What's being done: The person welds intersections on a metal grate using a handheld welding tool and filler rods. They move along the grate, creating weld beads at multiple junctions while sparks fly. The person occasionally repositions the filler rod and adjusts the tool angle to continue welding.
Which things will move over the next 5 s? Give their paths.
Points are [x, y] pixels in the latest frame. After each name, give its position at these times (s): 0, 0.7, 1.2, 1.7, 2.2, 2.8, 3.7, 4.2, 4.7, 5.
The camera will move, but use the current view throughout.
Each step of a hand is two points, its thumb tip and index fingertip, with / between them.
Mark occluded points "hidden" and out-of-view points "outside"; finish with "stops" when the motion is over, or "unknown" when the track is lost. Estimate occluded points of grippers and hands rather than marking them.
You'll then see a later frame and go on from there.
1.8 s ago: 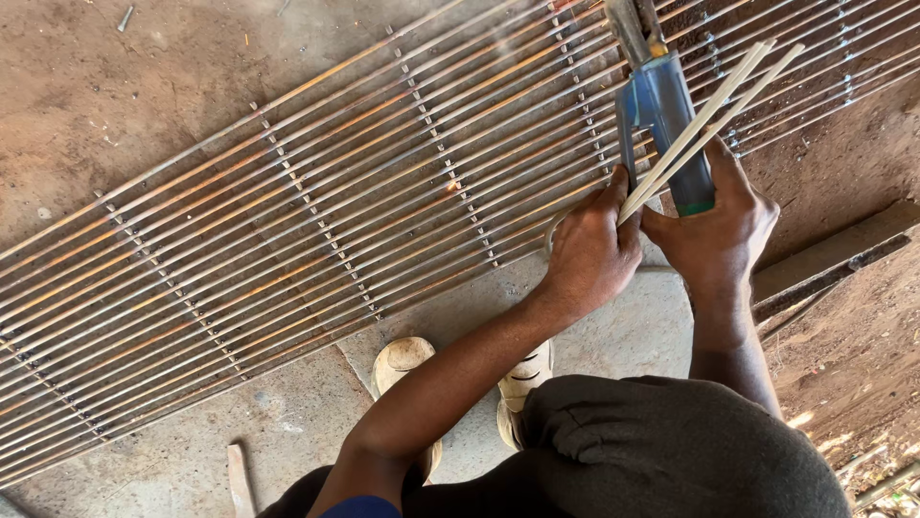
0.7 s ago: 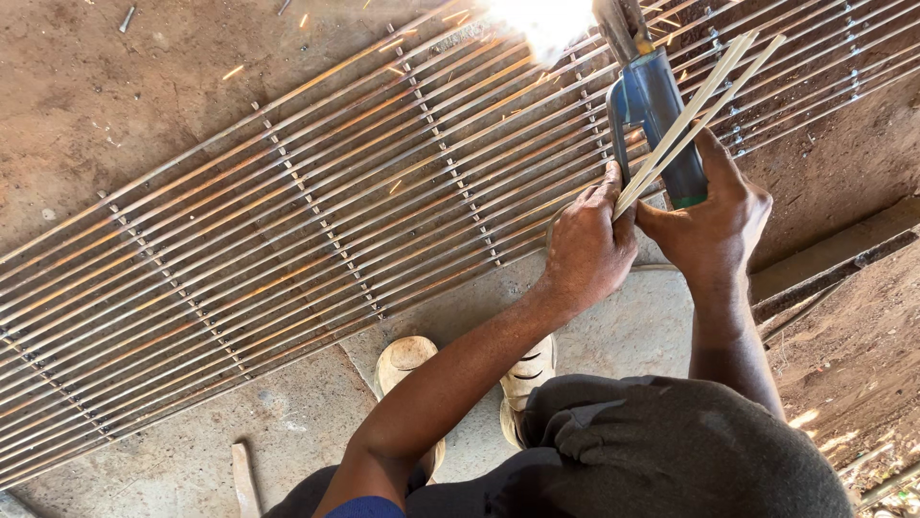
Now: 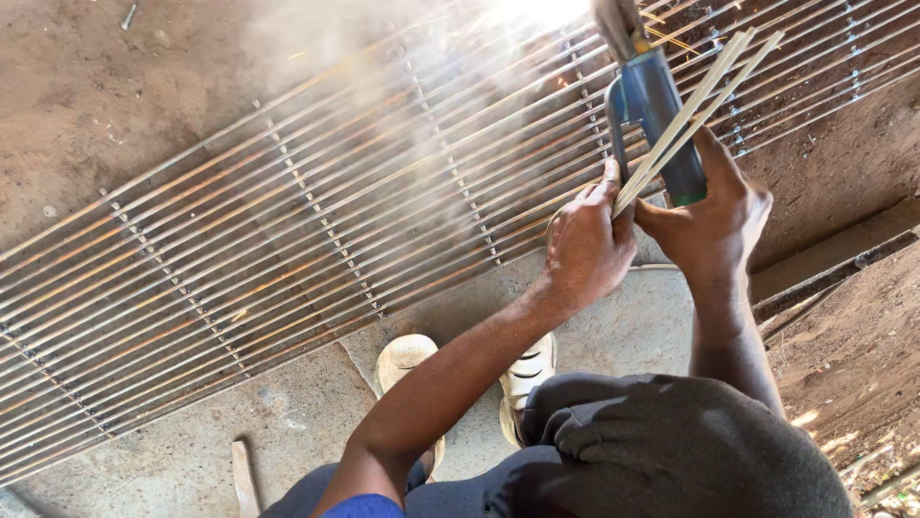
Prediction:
blue welding electrode holder: [654, 96] [659, 106] [657, 105] [658, 104] [676, 113] [664, 118] [656, 115] [653, 115] [669, 123] [663, 126]
bundle of pale welding rods: [687, 122] [693, 132] [692, 131] [691, 130] [716, 143] [701, 142] [693, 140] [691, 139] [710, 153] [703, 151]
left hand: [630, 203]/[607, 158] [633, 210]/[613, 168] [632, 213]/[608, 168] [634, 211]/[610, 166] [643, 217]/[629, 174] [637, 216]/[618, 179] [635, 217]/[611, 178] [633, 220]/[608, 183] [640, 220]/[625, 186] [637, 218]/[622, 184]
right hand: [622, 185]/[691, 124] [625, 187]/[699, 139] [627, 182]/[693, 137] [623, 187]/[693, 134] [646, 188]/[711, 145] [634, 195]/[699, 146] [628, 195]/[700, 144] [624, 191]/[688, 146] [645, 201]/[700, 159] [645, 203]/[690, 164]

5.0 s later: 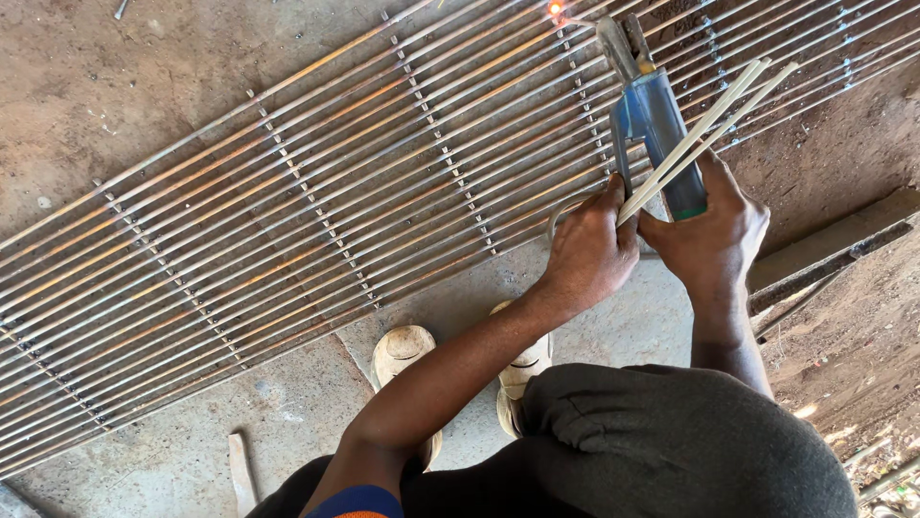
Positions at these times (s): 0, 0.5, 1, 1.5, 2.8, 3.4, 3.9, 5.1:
bundle of pale welding rods: [697, 141] [694, 140] [692, 139] [688, 139] [691, 144] [688, 143] [712, 155] [694, 150]
left hand: [632, 208]/[617, 175] [632, 214]/[608, 177] [629, 215]/[606, 176] [629, 212]/[607, 175] [632, 213]/[610, 179] [629, 214]/[608, 179] [640, 222]/[630, 193] [632, 221]/[608, 183]
right hand: [640, 194]/[684, 154] [628, 189]/[684, 143] [620, 192]/[684, 142] [623, 193]/[674, 150] [617, 198]/[683, 148] [620, 194]/[675, 152] [644, 202]/[694, 169] [630, 200]/[676, 161]

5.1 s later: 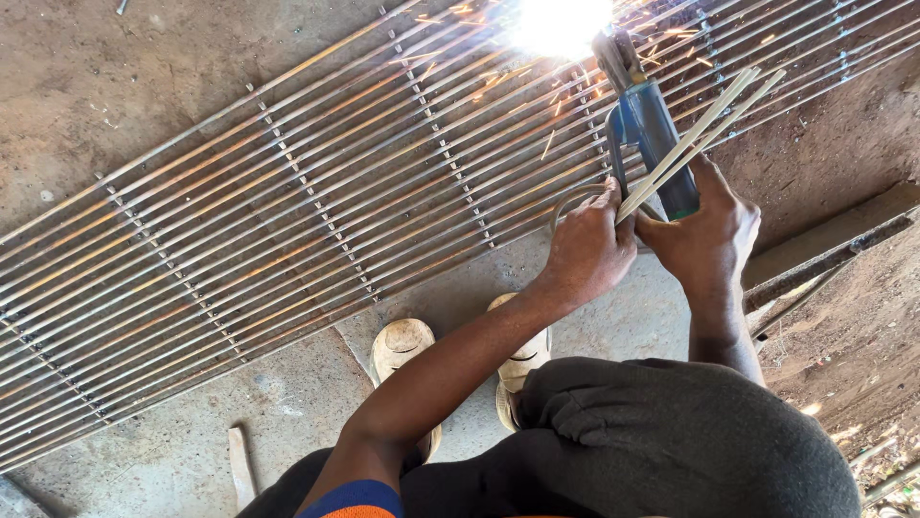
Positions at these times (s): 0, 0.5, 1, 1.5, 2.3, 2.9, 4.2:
blue welding electrode holder: [650, 124] [648, 124] [660, 133] [659, 138] [655, 139] [651, 137] [658, 154]
bundle of pale welding rods: [691, 144] [691, 143] [706, 158] [706, 163] [705, 161] [701, 159] [713, 185]
left hand: [630, 216]/[606, 178] [633, 211]/[608, 173] [640, 223]/[621, 188] [639, 229]/[621, 201] [637, 232]/[620, 213] [639, 227]/[618, 197] [637, 243]/[621, 210]
right hand: [629, 194]/[673, 155] [626, 195]/[670, 161] [647, 207]/[690, 177] [641, 209]/[684, 182] [634, 207]/[678, 180] [630, 209]/[672, 188] [631, 228]/[685, 179]

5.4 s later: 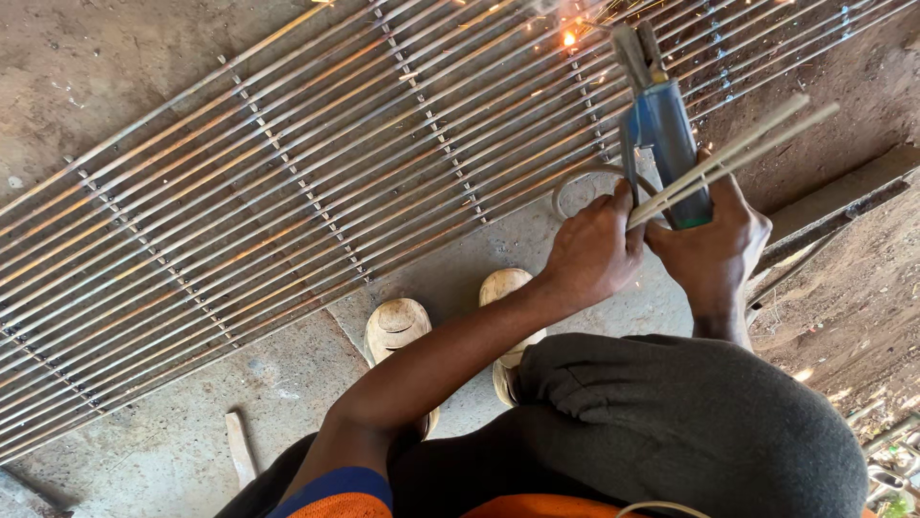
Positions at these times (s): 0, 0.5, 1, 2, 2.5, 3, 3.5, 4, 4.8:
blue welding electrode holder: [664, 124] [659, 135] [654, 136] [648, 134] [662, 135] [656, 146] [646, 135] [643, 136] [650, 147]
bundle of pale welding rods: [724, 161] [715, 168] [710, 166] [706, 163] [722, 171] [715, 181] [703, 167] [701, 166] [705, 180]
left hand: [640, 219]/[625, 199] [635, 225]/[618, 204] [634, 225]/[615, 203] [631, 221]/[614, 206] [639, 226]/[621, 198] [634, 237]/[616, 214] [626, 224]/[610, 204] [627, 223]/[611, 209] [628, 238]/[610, 210]
right hand: [649, 196]/[700, 153] [640, 208]/[693, 158] [627, 205]/[686, 156] [626, 207]/[679, 150] [646, 211]/[703, 157] [640, 219]/[692, 173] [639, 210]/[684, 157] [626, 206]/[678, 154] [638, 211]/[687, 172]

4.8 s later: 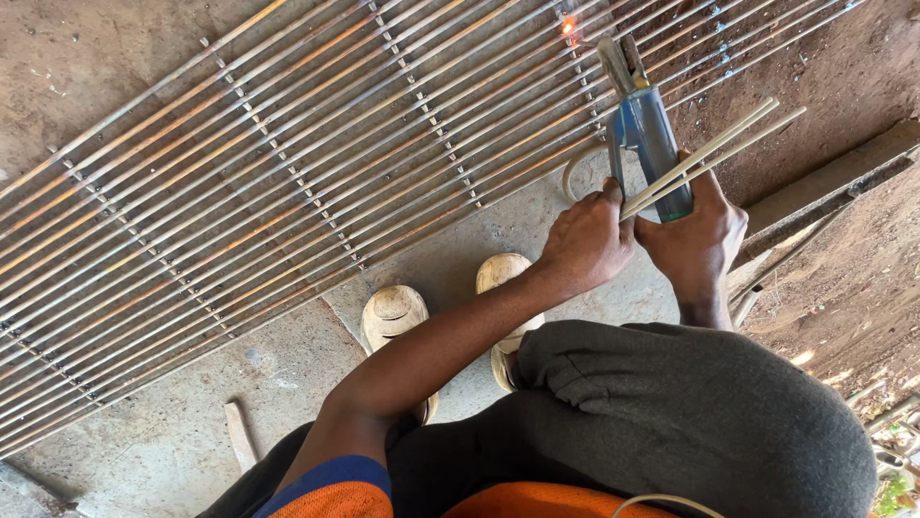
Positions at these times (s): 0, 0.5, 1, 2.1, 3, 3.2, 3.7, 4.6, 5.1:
blue welding electrode holder: [648, 127] [646, 127] [644, 126] [646, 138] [641, 138] [640, 136] [657, 145] [644, 151] [640, 152]
bundle of pale welding rods: [704, 160] [702, 158] [700, 157] [703, 173] [699, 170] [698, 170] [713, 186] [697, 186] [696, 185]
left hand: [627, 221]/[608, 193] [628, 213]/[611, 200] [627, 212]/[603, 179] [627, 230]/[607, 205] [624, 223]/[602, 190] [625, 223]/[602, 185] [631, 240]/[612, 206] [621, 235]/[607, 228] [621, 231]/[603, 222]
right hand: [637, 194]/[686, 152] [626, 196]/[677, 144] [628, 196]/[678, 144] [637, 208]/[687, 166] [625, 208]/[678, 160] [625, 206]/[674, 155] [634, 212]/[693, 168] [616, 219]/[674, 174] [617, 219]/[667, 173]

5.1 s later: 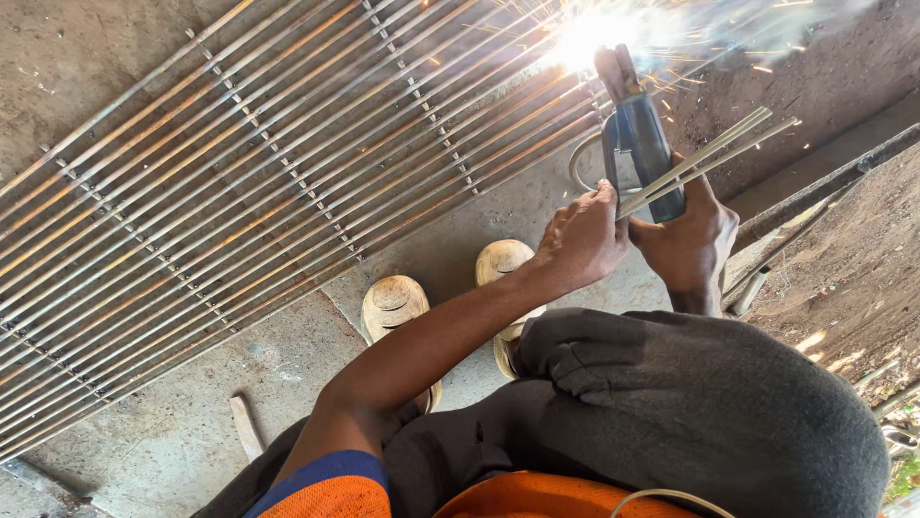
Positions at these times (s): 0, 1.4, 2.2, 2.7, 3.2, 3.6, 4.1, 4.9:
blue welding electrode holder: [641, 132] [648, 138] [644, 139] [642, 139] [649, 153] stops
bundle of pale welding rods: [699, 164] [702, 173] [699, 171] [696, 169] [704, 192] [700, 189] stops
left hand: [623, 214]/[605, 206] [625, 221]/[608, 208] [626, 221]/[606, 212] [624, 221]/[604, 201] [631, 237]/[612, 226] [626, 237]/[610, 225] stops
right hand: [619, 202]/[669, 152] [630, 208]/[678, 162] [624, 205]/[676, 159] [619, 209]/[675, 161] [636, 229]/[681, 183] [630, 226]/[680, 177] [624, 225]/[675, 178] [622, 219]/[671, 176]

